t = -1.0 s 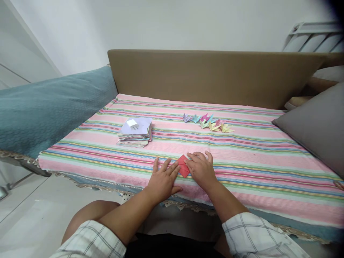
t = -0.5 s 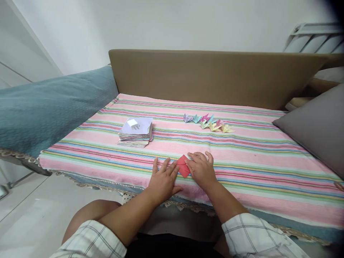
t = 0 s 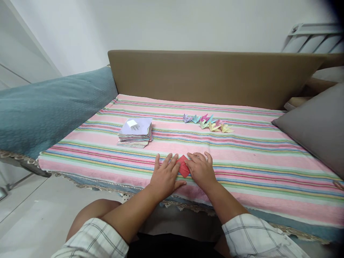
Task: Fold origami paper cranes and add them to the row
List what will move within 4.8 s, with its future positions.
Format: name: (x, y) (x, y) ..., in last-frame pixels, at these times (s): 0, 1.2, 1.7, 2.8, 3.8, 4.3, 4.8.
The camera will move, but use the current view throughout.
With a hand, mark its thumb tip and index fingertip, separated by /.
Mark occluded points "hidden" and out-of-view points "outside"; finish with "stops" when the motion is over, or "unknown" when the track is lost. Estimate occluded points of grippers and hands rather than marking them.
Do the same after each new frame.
left hand: (187, 184)/(183, 164) (192, 187)/(194, 167) (194, 187)/(197, 166) (194, 188)/(198, 168) (193, 188)/(196, 168) stops
right hand: (187, 164)/(185, 164) (199, 166)/(198, 163) (199, 162)/(197, 162) (205, 163)/(201, 163) (202, 166)/(203, 167) (193, 157)/(199, 167) (194, 160)/(196, 165)

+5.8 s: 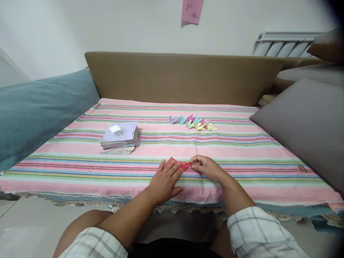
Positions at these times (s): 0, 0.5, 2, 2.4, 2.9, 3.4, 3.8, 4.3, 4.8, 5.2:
right hand: (191, 166)/(189, 164) (194, 166)/(188, 167) (195, 164)/(192, 163) (192, 159)/(194, 166) (189, 160)/(192, 167) (191, 158)/(192, 165) (190, 161)/(192, 166) (192, 167)/(191, 166) (193, 165)/(193, 167) (199, 163)/(195, 164)

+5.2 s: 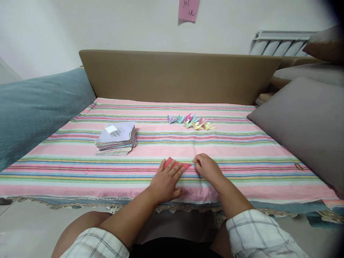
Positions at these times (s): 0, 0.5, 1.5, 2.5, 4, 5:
left hand: (184, 191)/(186, 168) (183, 190)/(186, 168) (175, 194)/(174, 171) (176, 190)/(175, 167) (179, 193)/(180, 172) (180, 195)/(179, 171)
right hand: (198, 163)/(193, 164) (187, 177)/(188, 163) (174, 192)/(173, 169) (176, 188)/(173, 170) (167, 191)/(168, 165) (183, 180)/(189, 162)

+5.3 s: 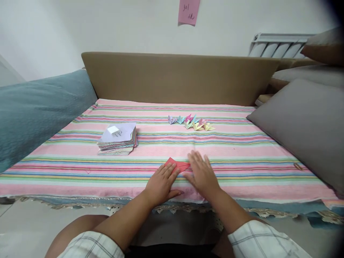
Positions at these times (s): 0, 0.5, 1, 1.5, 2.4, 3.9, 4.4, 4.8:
red origami paper: (178, 166) (176, 166) (176, 167) (173, 168) (175, 165) (172, 164) (172, 168) (170, 168)
left hand: (181, 194)/(180, 170) (181, 189)/(180, 170) (181, 186)/(178, 165) (171, 190)/(168, 166) (180, 196)/(180, 172) (178, 194)/(179, 171) (175, 191)/(171, 172) (165, 184)/(161, 171)
right hand: (182, 174)/(187, 155) (175, 180)/(179, 158) (176, 178)/(178, 158) (175, 178)/(178, 159) (180, 183)/(177, 169) (174, 190)/(174, 167) stops

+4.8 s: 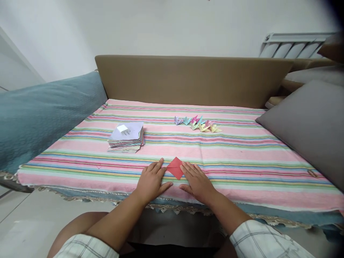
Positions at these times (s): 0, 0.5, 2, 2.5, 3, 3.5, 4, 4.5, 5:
red origami paper: (176, 168) (177, 161) (176, 167) (178, 165) (183, 166) (180, 164) (184, 166) (177, 165) (178, 168)
left hand: (171, 183)/(167, 170) (191, 191)/(187, 168) (176, 187)/(171, 169) (185, 192)/(182, 167) (184, 192)/(181, 168) (182, 193)/(183, 169) (184, 194)/(183, 170) (181, 194)/(182, 170) (172, 187)/(168, 167)
right hand: (179, 187)/(180, 167) (181, 184)/(179, 167) (178, 185)/(180, 166) (179, 184)/(179, 166) (187, 183)/(193, 164) (178, 193)/(180, 168) (190, 174)/(195, 162) (177, 180)/(179, 162) (187, 179)/(192, 162)

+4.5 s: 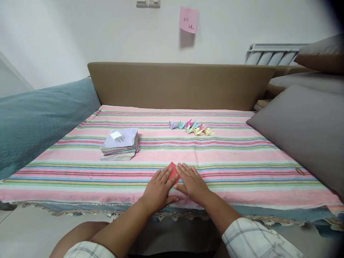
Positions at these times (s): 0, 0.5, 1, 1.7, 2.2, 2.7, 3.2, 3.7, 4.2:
left hand: (178, 201)/(178, 176) (169, 194)/(165, 173) (175, 185)/(170, 163) (183, 196)/(183, 170) (185, 199)/(181, 171) (174, 199)/(170, 171) unknown
right hand: (173, 186)/(175, 167) (184, 184)/(188, 166) (182, 180)/(188, 158) (171, 191)/(176, 166) (179, 188)/(183, 168) (177, 190)/(183, 167) (180, 192)/(183, 171) (184, 188)/(183, 171) (180, 192)/(183, 172)

